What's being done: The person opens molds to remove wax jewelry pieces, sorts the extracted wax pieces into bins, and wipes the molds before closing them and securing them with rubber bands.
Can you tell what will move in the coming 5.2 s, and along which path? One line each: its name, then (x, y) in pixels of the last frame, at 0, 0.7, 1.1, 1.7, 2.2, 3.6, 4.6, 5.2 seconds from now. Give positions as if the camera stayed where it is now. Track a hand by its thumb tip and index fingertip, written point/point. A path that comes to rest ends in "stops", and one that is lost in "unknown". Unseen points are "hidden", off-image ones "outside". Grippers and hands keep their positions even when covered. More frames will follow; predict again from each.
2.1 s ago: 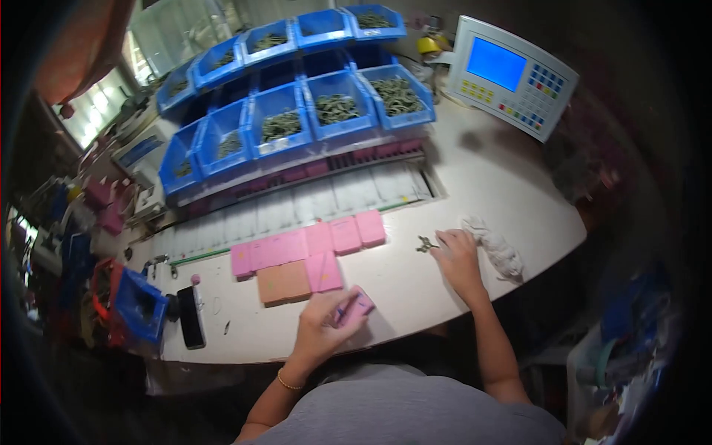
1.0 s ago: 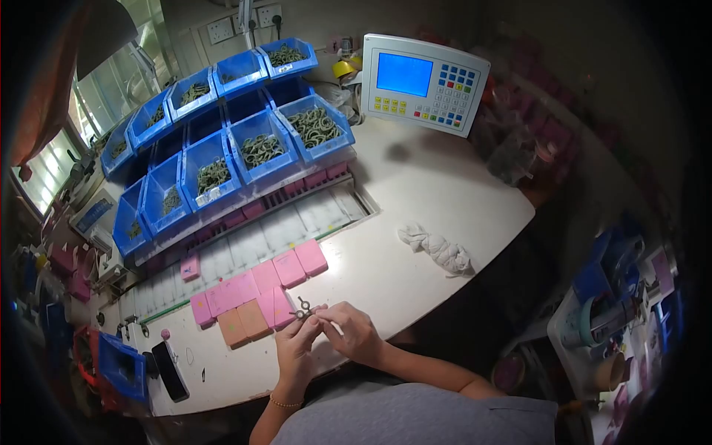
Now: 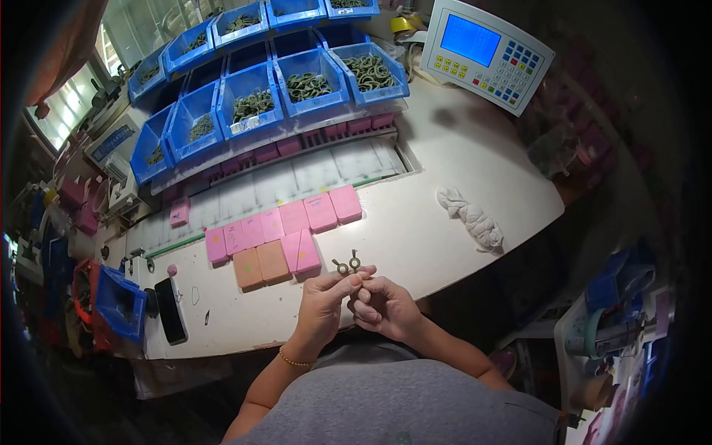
small green wax piece with two loops: (348, 266) (326, 283) (327, 293) (331, 291) (332, 278) (196, 81) hidden hidden
large pink rubber mold with blue interior: (300, 253) (300, 253) (300, 253) (300, 253) (300, 253) (300, 253) (301, 253) (332, 290)
thin dark rubber band: (299, 251) (299, 251) (299, 251) (299, 251) (299, 251) (299, 251) (299, 252) (333, 287)
left hand: (354, 278)/(365, 273) (328, 292)/(332, 286) (332, 299)/(335, 294) (333, 296)/(334, 291) (337, 286)/(342, 282) (195, 85)/(193, 93) (269, 251)/(262, 233) (334, 290)/(333, 267)
right hand: (366, 278)/(367, 300) (338, 346)/(346, 340) (350, 292)/(345, 278) (353, 287)/(345, 276) (358, 272)/(355, 266) (376, 241)/(369, 239) (312, 271)/(301, 224) (354, 308)/(330, 251)

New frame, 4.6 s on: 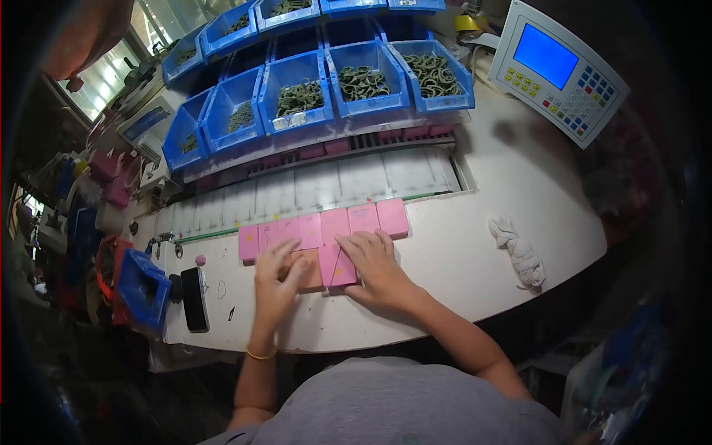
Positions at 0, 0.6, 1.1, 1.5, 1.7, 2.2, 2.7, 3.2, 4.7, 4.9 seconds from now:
large pink rubber mold with blue interior: (338, 267) (365, 316) (362, 293) (375, 295) (369, 292) (363, 285) (368, 292) (370, 293) stops
thin dark rubber band: (336, 267) (368, 313) (372, 293) (413, 289) (442, 253) (446, 245) stops
left hand: (304, 264)/(298, 243) (367, 319)/(370, 291) (375, 296)/(359, 281) (363, 308)/(368, 286) (357, 303)/(367, 280) (387, 297)/(355, 253) (376, 305)/(368, 277) (379, 305)/(367, 279) (364, 295)/(365, 271) (356, 296)/(360, 274)
right hand: (346, 288)/(342, 239) (385, 338)/(370, 284) (376, 313)/(380, 304) (422, 283)/(416, 288) (435, 263)/(443, 262) (379, 303)/(378, 275) (371, 317)/(374, 276) (371, 319)/(378, 283) (383, 300)/(380, 268) (385, 300)/(379, 270)

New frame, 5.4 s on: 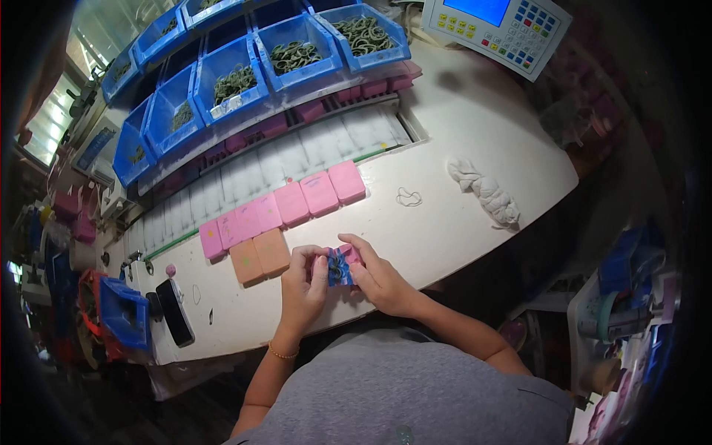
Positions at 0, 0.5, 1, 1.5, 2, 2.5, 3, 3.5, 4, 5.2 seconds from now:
large pink rubber mold with blue interior: (340, 266) (342, 263) (369, 259) (380, 252) (375, 258) (367, 275) (350, 268) (349, 269) (370, 281) (379, 288)
green wax ring piece with stems: (336, 267) (333, 266) (371, 259) (381, 260) (376, 260) (379, 209) stops
white knotted cloth pouch: (485, 192) (485, 192) (485, 192) (485, 192) (485, 192) (485, 192) (485, 192) (485, 192) (465, 204) (443, 236)
left hand: (323, 258)/(323, 254) (310, 253)/(316, 247) (357, 252)/(357, 245) (372, 247)/(370, 243) (359, 250)/(362, 248) (350, 270)/(347, 259) (320, 246)/(311, 239) (368, 300)/(318, 241) (382, 319)/(343, 251) (381, 298)/(360, 256)
right hand: (354, 265)/(343, 237) (365, 261)/(351, 234) (386, 257)/(377, 224) (387, 259)/(384, 247) (388, 255)/(386, 250) (385, 220)/(394, 197) (382, 293)/(389, 281) (431, 236)/(431, 226) (467, 213)/(456, 184) (384, 321)/(385, 300)

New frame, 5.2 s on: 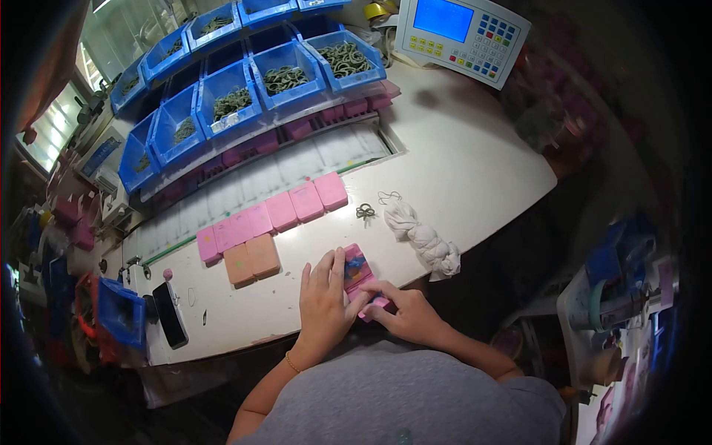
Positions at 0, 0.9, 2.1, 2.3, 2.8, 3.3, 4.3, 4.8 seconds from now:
large pink rubber mold with blue interior: (360, 280) (322, 278) (327, 284) (326, 280) (316, 271) (316, 265) (320, 259) (320, 259)
thin dark rubber band: (389, 197) (389, 197) (389, 197) (389, 197) (389, 197) (389, 197) (386, 199) (345, 251)
white knotted cloth pouch: (422, 237) (422, 237) (389, 277) (377, 301) (459, 196) stops
left hand: (363, 292)/(342, 251) (340, 312)/(330, 302) (351, 322)/(338, 265) (348, 320)/(333, 264) (344, 286)/(290, 240) (333, 288)/(320, 269) (311, 268)/(301, 244) (342, 234)/(336, 230)
right hand: (365, 310)/(367, 292) (313, 261)/(312, 247) (386, 291)/(367, 272) (371, 322)/(347, 311) (348, 309)/(338, 245) (347, 283)/(336, 257) (392, 203)/(391, 199) (360, 276)/(360, 272)

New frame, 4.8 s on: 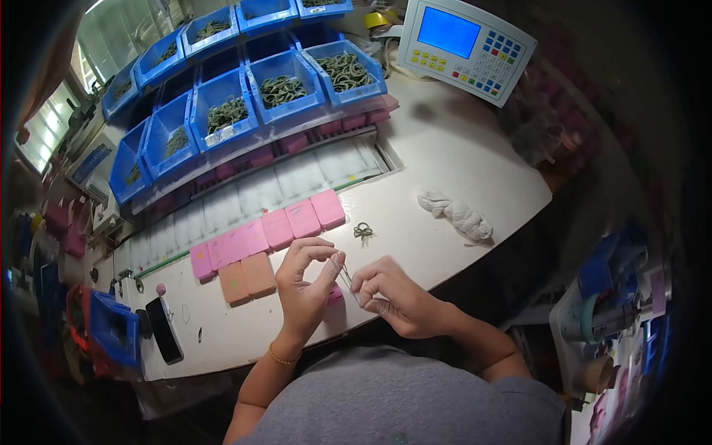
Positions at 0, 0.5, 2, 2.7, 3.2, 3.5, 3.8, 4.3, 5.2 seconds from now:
large pink rubber mold with blue interior: (333, 293) (333, 293) (324, 295) (334, 293) (354, 296) (341, 288) (328, 285) (317, 288) (295, 297)
thin dark rubber band: (348, 280) (341, 314) (330, 291) (343, 294) (361, 295) (349, 290) (338, 290) (327, 294) (300, 300)
left hand: (343, 260)/(337, 256) (339, 285)/(332, 279) (330, 308)/(322, 284) (331, 317)/(320, 280) (340, 304)/(308, 281) (359, 300)/(298, 267) (352, 296)/(321, 273) (347, 297)/(322, 274) (341, 309)/(315, 281)
right hand: (363, 304)/(363, 301) (351, 335)/(330, 341) (368, 280)/(350, 269) (410, 254)/(403, 244) (489, 62)/(518, 63) (487, 62)/(520, 70) (413, 190)/(415, 170) (339, 288)/(321, 270) (367, 266)/(365, 258)

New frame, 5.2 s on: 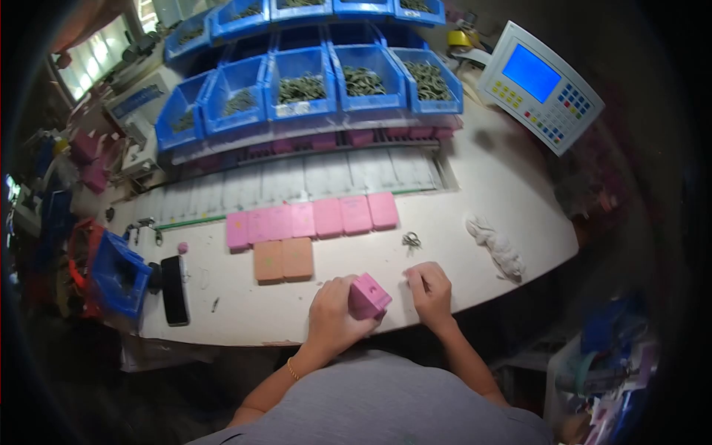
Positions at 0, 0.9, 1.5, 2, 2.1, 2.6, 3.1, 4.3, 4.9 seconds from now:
large pink rubber mold with blue interior: (369, 296) (192, 194) (191, 163) (191, 163) (191, 163) (191, 163) (191, 163) hidden hidden
thin dark rubber band: (370, 299) (192, 194) (189, 163) (189, 163) (189, 163) (189, 163) (189, 163) hidden hidden
green wax ring piece with stems: (411, 241) (411, 241) (411, 241) (411, 241) (411, 241) (411, 241) (411, 241) (411, 240) (391, 275)
left hand: (377, 312)/(360, 280) (218, 205)/(195, 203) (299, 191)/(279, 162) (367, 136)/(351, 115) (360, 134)/(344, 117) (347, 143)/(333, 121) (315, 139)/(292, 122) (266, 195)/(261, 187) (392, 287)/(399, 284)
right hand: (408, 276)/(408, 267) (413, 281)/(407, 276) (413, 280)/(409, 275) (415, 282)/(410, 276) (415, 281)/(410, 275) (416, 280)/(411, 275) (411, 277)/(407, 271) (418, 248)/(423, 238) (404, 281)/(412, 269)

